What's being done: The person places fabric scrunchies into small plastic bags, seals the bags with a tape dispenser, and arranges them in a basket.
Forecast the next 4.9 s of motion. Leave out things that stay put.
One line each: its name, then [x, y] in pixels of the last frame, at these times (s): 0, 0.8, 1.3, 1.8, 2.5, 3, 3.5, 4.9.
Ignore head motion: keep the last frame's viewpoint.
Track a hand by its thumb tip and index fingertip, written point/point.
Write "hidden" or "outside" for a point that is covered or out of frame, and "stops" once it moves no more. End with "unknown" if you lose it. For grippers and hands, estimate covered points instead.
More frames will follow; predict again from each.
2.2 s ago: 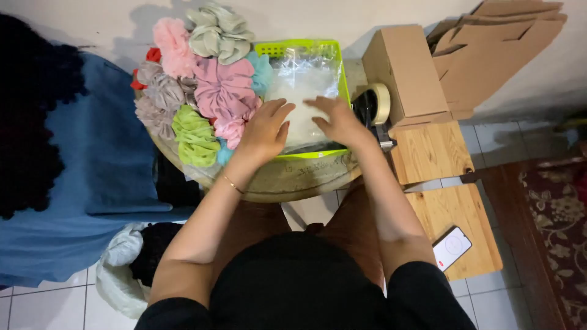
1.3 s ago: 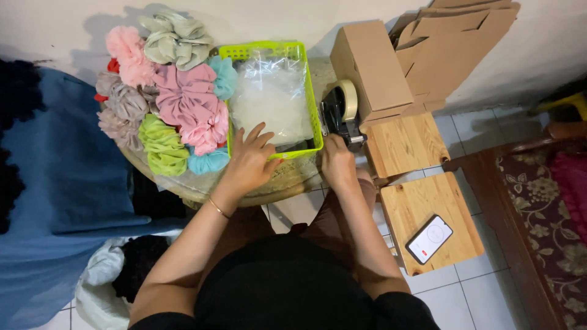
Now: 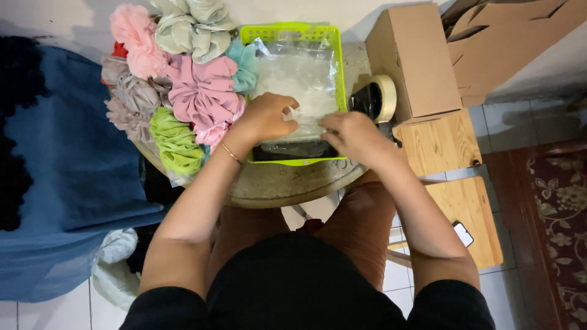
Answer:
small black thread snips: hidden hidden hidden [303, 124] [359, 135] [302, 129] [353, 142] [333, 149]
stack of clear plastic bags: [295, 90] [295, 89] [294, 71] [301, 72] [289, 99] [292, 103] [273, 130] [273, 130]
left hand: [296, 123]/[295, 110] [284, 111]/[287, 108] [302, 124]/[296, 83] [285, 87]/[294, 70] [298, 155]/[311, 117] [309, 88]/[310, 66] [306, 125]/[315, 100] [151, 21]/outside
right hand: [324, 135]/[321, 130] [322, 137]/[315, 126] [312, 105]/[322, 105] [311, 130]/[316, 134] [354, 145]/[354, 131] [313, 140]/[306, 130] [347, 143]/[345, 131] [325, 152]/[318, 144]

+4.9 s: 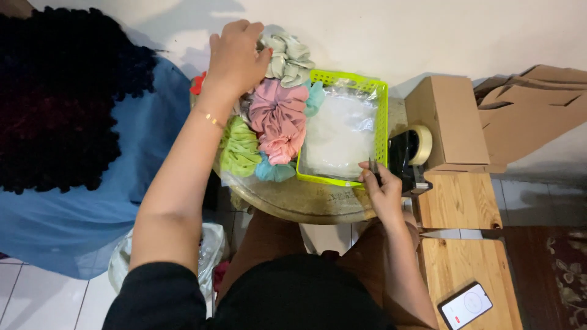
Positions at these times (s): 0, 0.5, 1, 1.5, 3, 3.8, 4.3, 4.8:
pale sage-beige fabric scrunchie: [287, 58] [289, 60] [351, 98] [361, 192] [349, 194] [362, 200] [359, 196] [356, 204]
small black thread snips: [375, 172] [373, 174] [408, 175] [403, 201] [370, 234] [373, 234] [376, 232] [379, 230]
left hand: [266, 52]/[261, 28] [273, 41]/[276, 35] [337, 84]/[327, 84] [359, 190]/[357, 167] [347, 209]/[343, 161] [339, 207]/[347, 176] [348, 214]/[350, 173] [345, 215]/[356, 177]
right hand: [368, 174]/[362, 166] [365, 175]/[360, 167] [390, 170]/[390, 159] [376, 177]/[382, 178] [368, 237]/[353, 212] [363, 239]/[358, 221] [374, 229]/[363, 217] [373, 229]/[362, 212]

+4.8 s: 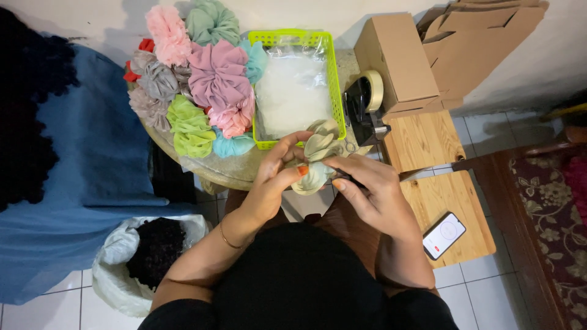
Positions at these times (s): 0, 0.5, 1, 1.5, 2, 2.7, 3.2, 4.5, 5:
pale sage-beige fabric scrunchie: [318, 157] [321, 157] [311, 154] [304, 150] [303, 150] [306, 144] [304, 155] [308, 153] [301, 147]
small black thread snips: [342, 175] [342, 179] [339, 167] [334, 167] [332, 165] [337, 172] [340, 168] [324, 182] [323, 180]
left hand: [308, 169]/[314, 130] [316, 174]/[313, 132] [303, 173]/[304, 133] [299, 166]/[300, 128] [294, 167]/[299, 132] [297, 163]/[296, 157] [287, 167]/[296, 144] [304, 164]/[299, 156] [292, 161]/[291, 149]
right hand: [336, 176]/[323, 161] [333, 179]/[319, 166] [328, 171]/[321, 156] [323, 169]/[308, 156] [330, 160]/[315, 153] [328, 173]/[312, 161] [326, 170]/[316, 153] [323, 184]/[307, 173] [329, 172]/[313, 167]

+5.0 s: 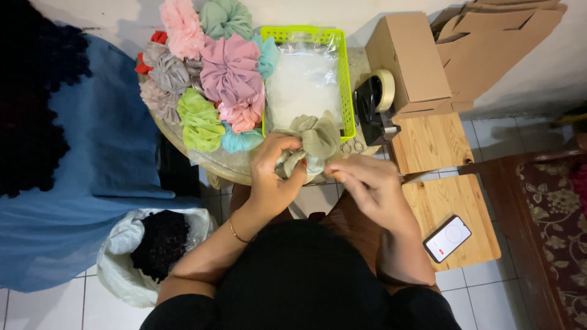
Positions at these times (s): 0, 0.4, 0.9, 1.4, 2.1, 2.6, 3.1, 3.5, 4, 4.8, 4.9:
small black thread snips: [333, 178] [332, 176] [339, 175] [350, 167] [326, 181] [338, 168] [331, 177] [338, 170] [328, 178] [335, 171] [330, 178]
left hand: [301, 158]/[302, 147] [302, 161]/[304, 143] [306, 154]/[302, 119] [302, 155]/[292, 113] [306, 154]/[290, 110] [302, 164]/[293, 120] [305, 160]/[301, 122] [310, 160]/[301, 117] [308, 165]/[305, 124] stops
right hand: [339, 171]/[324, 165] [326, 177]/[309, 160] [328, 176]/[315, 158] [336, 168]/[333, 150] [319, 186]/[309, 166] [331, 162]/[326, 151] [321, 178]/[310, 164] [336, 166]/[327, 160] [322, 182]/[314, 167] [332, 173]/[323, 158] [327, 180]/[314, 167]

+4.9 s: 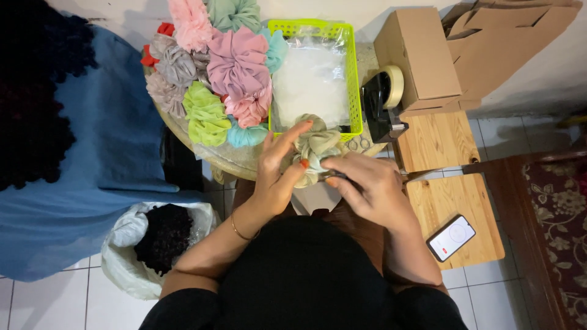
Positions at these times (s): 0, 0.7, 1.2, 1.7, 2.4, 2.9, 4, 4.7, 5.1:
pale sage-beige fabric scrunchie: [316, 147] [313, 146] [314, 154] [317, 156] [316, 157] [317, 147] [316, 154] [317, 159] [305, 154]
small black thread snips: [336, 174] [341, 165] [350, 162] [339, 176] [353, 179] [350, 177] [340, 177] [340, 182] [341, 165]
left hand: [307, 160]/[313, 121] [310, 164]/[313, 122] [306, 162]/[307, 120] [312, 158]/[311, 125] [317, 177]/[320, 131] [314, 161]/[312, 124] [317, 164]/[309, 118] [321, 170]/[317, 145] [301, 167]/[302, 152]
right hand: [333, 176]/[319, 162] [332, 167]/[323, 152] [337, 163]/[334, 151] [333, 179]/[320, 162] [338, 178]/[326, 163] [345, 180]/[332, 165] [334, 179]/[325, 163] [333, 185]/[325, 170] [333, 166]/[330, 152]

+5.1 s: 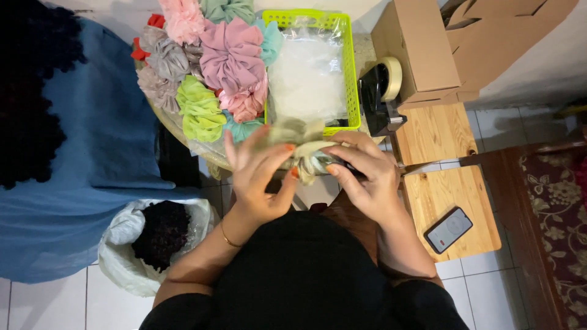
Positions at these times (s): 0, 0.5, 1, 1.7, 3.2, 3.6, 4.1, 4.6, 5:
small black thread snips: [338, 162] [332, 166] [329, 187] hidden hidden [329, 186] [328, 187] hidden hidden
left hand: [297, 164]/[297, 149] [296, 161]/[294, 123] [310, 157]/[315, 123] [307, 170]/[310, 126] [298, 172]/[299, 125] [303, 177]/[297, 127] [300, 165]/[293, 123] [298, 173]/[297, 127] [296, 164]/[293, 124]
right hand: [329, 163]/[326, 149] [319, 167]/[315, 148] [320, 188]/[310, 171] [334, 173]/[326, 165] [327, 169]/[322, 165] [319, 191]/[314, 178] [318, 188]/[313, 172] [330, 173]/[321, 168] [314, 191]/[305, 179]

